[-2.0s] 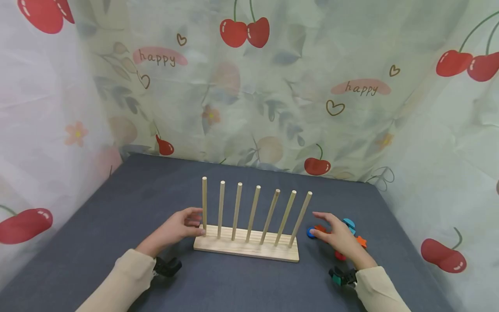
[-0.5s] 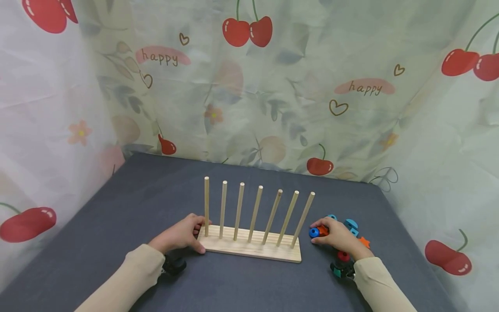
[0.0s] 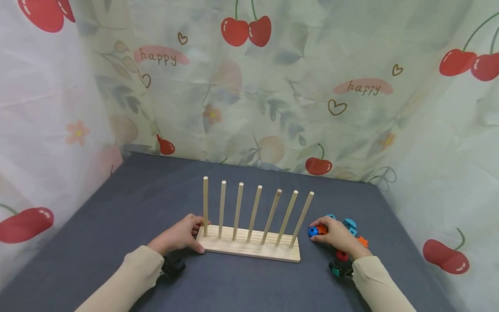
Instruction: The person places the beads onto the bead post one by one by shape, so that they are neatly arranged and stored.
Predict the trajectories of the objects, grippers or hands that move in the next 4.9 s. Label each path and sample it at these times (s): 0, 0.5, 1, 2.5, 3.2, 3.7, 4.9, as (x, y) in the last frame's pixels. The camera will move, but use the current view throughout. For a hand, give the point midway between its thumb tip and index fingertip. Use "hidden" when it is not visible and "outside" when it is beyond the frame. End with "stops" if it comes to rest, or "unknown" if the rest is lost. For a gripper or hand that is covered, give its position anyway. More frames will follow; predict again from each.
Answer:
blue round bead: (313, 231) (314, 218) (322, 189) (254, 178) (244, 182) (242, 184) (237, 213)
right hand: (308, 229) (308, 215) (316, 187) (251, 177) (241, 181) (240, 182) (235, 210)

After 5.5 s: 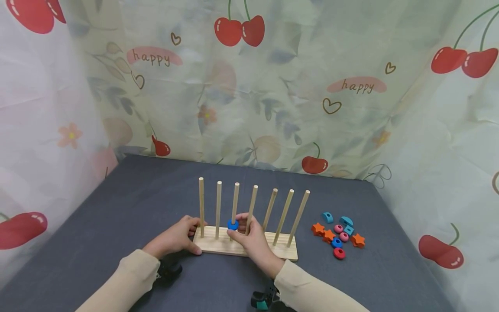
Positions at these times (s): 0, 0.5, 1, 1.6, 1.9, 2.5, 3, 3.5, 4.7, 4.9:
blue round bead: (232, 225) (232, 229) (232, 231) (231, 234) stops
right hand: (232, 222) (231, 224) (232, 226) (232, 228) (232, 229) (232, 229) (232, 230) (236, 214) (276, 172) (294, 175)

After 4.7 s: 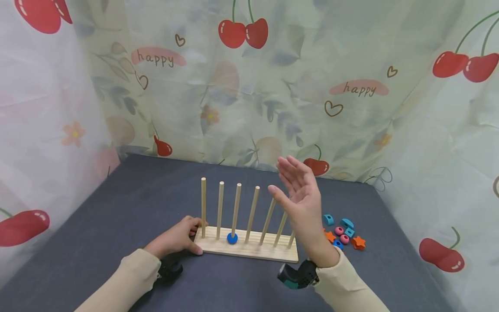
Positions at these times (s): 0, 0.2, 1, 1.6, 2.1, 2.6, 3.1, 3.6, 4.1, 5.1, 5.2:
red round bead: (340, 255) (340, 255) (340, 255) (340, 255) (340, 255) (339, 255) (339, 252) (336, 234) (321, 214) (282, 197) (278, 197)
right hand: (278, 173) (296, 176) (327, 200) (333, 225) (336, 243) (335, 248) (335, 246) (328, 228) (314, 210) (279, 195) (273, 195)

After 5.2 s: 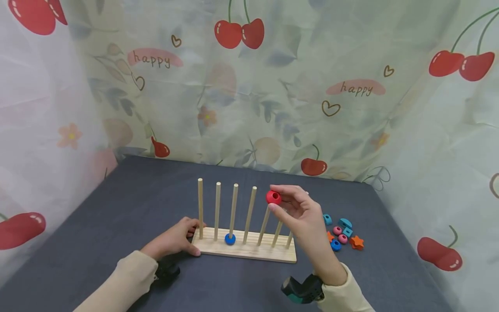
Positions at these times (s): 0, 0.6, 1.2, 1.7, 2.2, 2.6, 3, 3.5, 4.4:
red round bead: (274, 198) (258, 191) (246, 183) (240, 183) (237, 186) (236, 188) (235, 192) (233, 208) (231, 232)
right hand: (270, 195) (256, 190) (243, 182) (237, 181) (236, 183) (236, 187) (234, 192) (233, 206) (231, 229)

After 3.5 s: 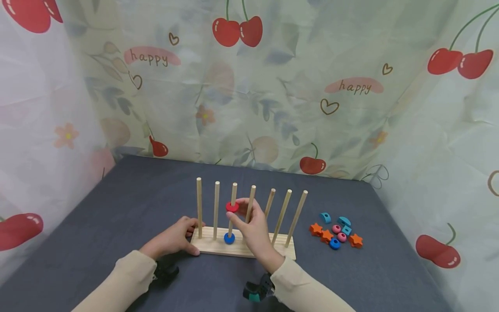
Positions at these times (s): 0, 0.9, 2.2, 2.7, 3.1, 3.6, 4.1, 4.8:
red round bead: (232, 207) (230, 231) stops
right hand: (232, 205) (230, 228) (230, 232) (231, 225) (238, 204) (248, 184) (274, 186) (325, 201)

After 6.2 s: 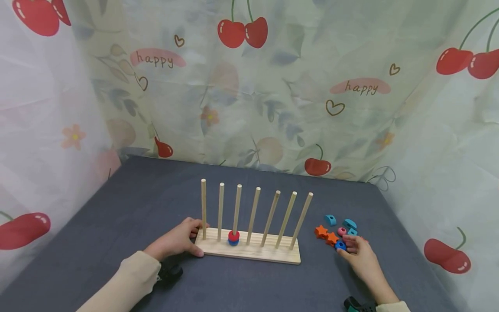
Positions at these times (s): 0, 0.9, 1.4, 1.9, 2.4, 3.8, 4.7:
blue round bead: (341, 246) (341, 246) (341, 224) (333, 200) (312, 192) (252, 181) (242, 185)
right hand: (337, 239) (337, 242) (333, 220) (326, 196) (307, 190) (249, 180) (239, 183)

